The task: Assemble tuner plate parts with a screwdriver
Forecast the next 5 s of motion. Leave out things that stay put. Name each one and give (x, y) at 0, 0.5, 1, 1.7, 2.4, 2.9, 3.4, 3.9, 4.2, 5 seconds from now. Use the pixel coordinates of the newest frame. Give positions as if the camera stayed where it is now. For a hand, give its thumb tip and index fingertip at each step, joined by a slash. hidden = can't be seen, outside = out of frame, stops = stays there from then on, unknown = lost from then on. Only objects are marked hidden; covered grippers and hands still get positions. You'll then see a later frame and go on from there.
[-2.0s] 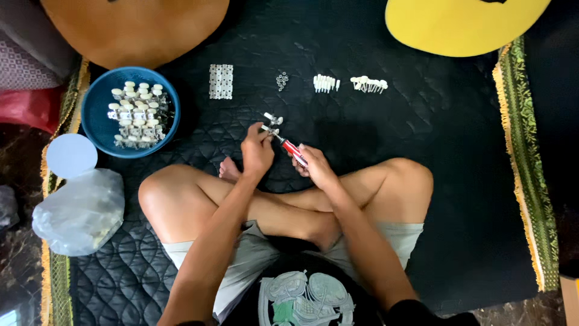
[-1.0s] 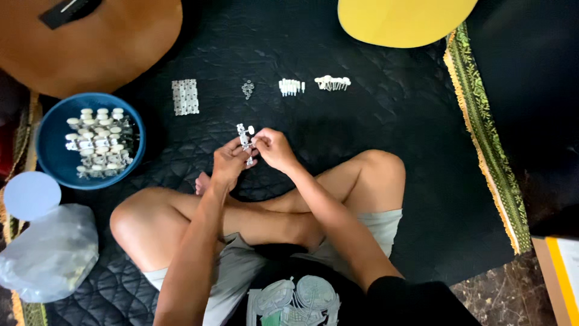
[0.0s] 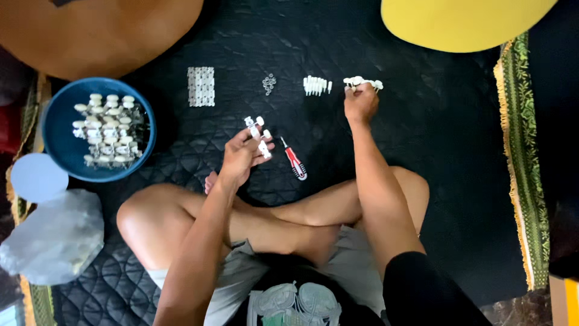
metal tuner plate with white knobs: (258, 138) (259, 146) (262, 150) (264, 156) (262, 150) (248, 139) (243, 128) (240, 127) (240, 126) (263, 140)
tuning key with white knob: (349, 86) (279, 153) (275, 165) (275, 170) (276, 163) (264, 148) (260, 135) (257, 133) (259, 128) (277, 130)
white string post: (329, 87) (329, 87) (329, 87) (329, 87) (329, 87) (329, 87) (312, 104) (293, 124) (280, 137) (291, 132)
left hand: (260, 135)/(260, 128) (259, 139)/(264, 135) (264, 148)/(269, 146) (265, 151)/(269, 153) (269, 161)/(269, 145) (257, 148)/(253, 131) (249, 134)/(245, 122) (248, 132)/(244, 121) (250, 129)/(241, 120) (254, 150)/(261, 144)
right hand: (347, 89)/(355, 91) (283, 154)/(277, 146) (275, 165)/(270, 159) (276, 169)/(270, 170) (277, 161)/(275, 164) (289, 122)/(284, 121) (327, 89)/(325, 81) (331, 90)/(334, 88) (282, 138)/(283, 132) (285, 131)/(289, 126)

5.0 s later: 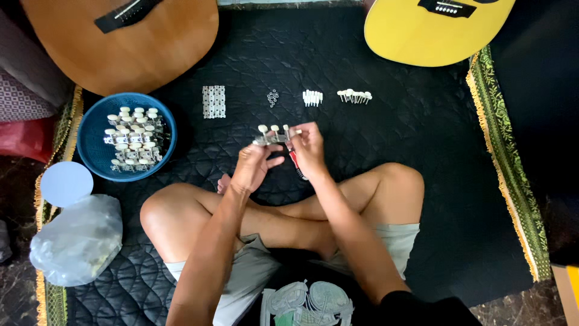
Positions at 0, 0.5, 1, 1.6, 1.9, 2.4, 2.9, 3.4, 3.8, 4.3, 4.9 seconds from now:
metal tuner plate with white knobs: (274, 138) (280, 159) (275, 158) (273, 156) (270, 153) (262, 140) (261, 138) (260, 138) (261, 140) (263, 141) (261, 146)
small metal gear: hidden hidden hidden hidden hidden hidden (273, 107) (271, 125) (262, 134) hidden hidden
left hand: (268, 143)/(273, 139) (283, 153)/(287, 155) (277, 149)/(281, 151) (276, 148)/(280, 150) (272, 145)/(278, 151) (261, 133)/(267, 134) (260, 137)/(264, 137) (260, 134)/(262, 134) (260, 137)/(266, 138) stops
right hand: (292, 131)/(295, 127) (285, 137)/(285, 133) (283, 148)/(283, 145) (275, 147)/(274, 144) (271, 142)/(268, 137) (269, 108)/(274, 109) (272, 108)/(275, 109) (272, 124)/(270, 121) (266, 135)/(261, 132) (270, 141)/(262, 133) (266, 139)/(255, 132)

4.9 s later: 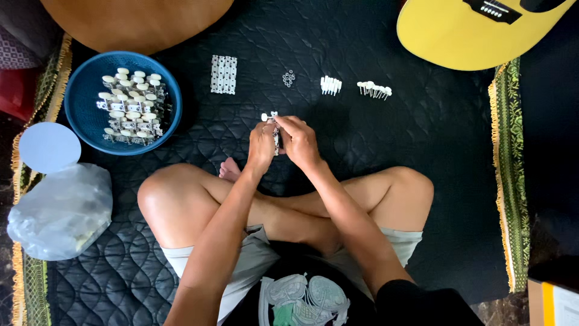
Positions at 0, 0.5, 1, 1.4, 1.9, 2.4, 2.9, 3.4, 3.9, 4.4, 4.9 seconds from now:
red and white screwdriver: hidden hidden hidden (309, 139) (295, 128) (292, 128) (295, 127) (297, 128) (303, 136) stops
left hand: (273, 121)/(280, 128) (271, 120)/(279, 128) (274, 123)/(280, 132) (271, 123)/(275, 131) (271, 123)/(273, 127) (272, 124)/(274, 128) (276, 127)/(268, 120) (275, 128)/(265, 120) stops
right hand: (281, 126)/(271, 118) (281, 127)/(271, 120) (300, 127)/(300, 118) (310, 146)/(310, 140) (302, 135)/(297, 127) (301, 137)/(296, 128) (301, 135)/(300, 125) (303, 138)/(299, 128) (301, 146)/(311, 127) (310, 143)/(314, 132) (312, 135)/(308, 135)

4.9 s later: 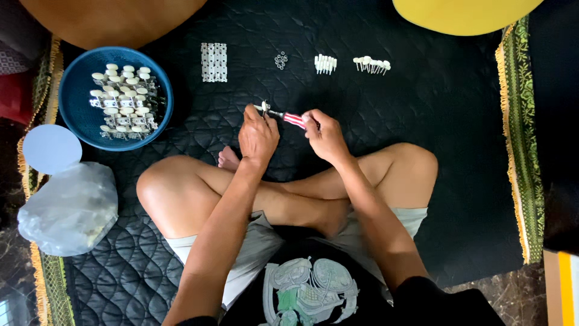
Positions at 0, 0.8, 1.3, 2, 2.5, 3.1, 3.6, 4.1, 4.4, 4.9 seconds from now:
red and white screwdriver: (295, 120) (296, 120) (299, 124) (298, 133) stops
metal tuner plate with white knobs: (264, 109) (264, 112) (268, 115) (268, 123) stops
left hand: (266, 118)/(254, 109) (266, 121)/(252, 112) (269, 124)/(257, 117) (270, 131)/(259, 124) stops
right hand: (303, 118)/(299, 119) (299, 125)/(302, 113) (304, 129)/(307, 118) (305, 132)/(305, 131) (301, 141)/(308, 125) (301, 137)/(302, 125) (304, 133)/(303, 130) (302, 140)/(305, 125) (301, 133)/(299, 129) (302, 135)/(301, 133)

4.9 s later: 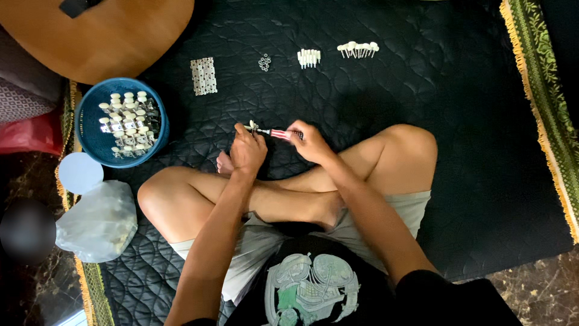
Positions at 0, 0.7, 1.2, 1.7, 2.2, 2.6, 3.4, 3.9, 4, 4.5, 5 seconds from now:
red and white screwdriver: (282, 134) (281, 135) (281, 135) (280, 135) (281, 137) (282, 137) (283, 138) (285, 139) (282, 139) (293, 146) (293, 146)
metal tuner plate with white knobs: (252, 128) (253, 128) (252, 129) (253, 129) (255, 128) (254, 129) (257, 130) (260, 130) (260, 128) (267, 144) (273, 143)
left hand: (255, 137)/(244, 129) (256, 137)/(242, 129) (255, 138)/(244, 131) (256, 138)/(245, 131) (258, 139)/(247, 132) (258, 138)/(244, 130) (259, 141)/(249, 132) (261, 140)/(251, 132) (262, 137)/(252, 132) (272, 140)/(271, 136) (278, 147)/(274, 137)
right hand: (286, 133)/(285, 131) (288, 132)/(286, 137) (283, 141)/(286, 128) (286, 135)/(284, 136) (286, 135)/(285, 138) (288, 134)/(285, 136) (285, 138)/(285, 143) (284, 141)/(286, 144) (286, 138)/(283, 147) (292, 125)/(285, 118) (281, 141)/(278, 136)

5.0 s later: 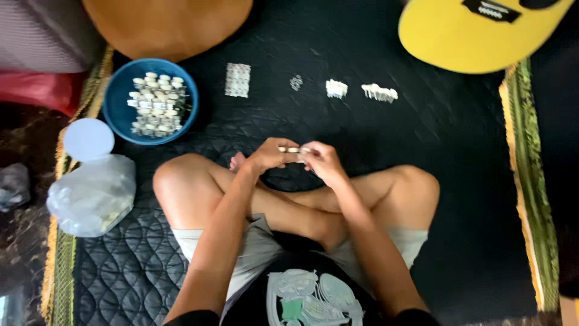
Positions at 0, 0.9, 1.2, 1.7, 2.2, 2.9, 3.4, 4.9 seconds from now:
metal tuner plate with white knobs: (294, 154) (290, 143) (262, 113) (160, 117) (155, 122) stops
bare metal tuner plate: (246, 81) (246, 81) (246, 81) (246, 81) (246, 81) (246, 81) (254, 88) (286, 124)
left hand: (302, 158)/(298, 148) (285, 130)/(285, 127) (246, 113)/(254, 117) (270, 111)/(278, 121) (269, 113)/(276, 117) (251, 117)/(251, 118) (256, 116)/(255, 117) (288, 123)/(295, 122)
right hand: (303, 154)/(300, 148) (298, 149)/(296, 146) (271, 120)/(266, 116) (162, 111)/(159, 114) (158, 116)/(158, 111) (253, 70)/(250, 64) (256, 75)/(254, 74) (401, 97)/(402, 92)

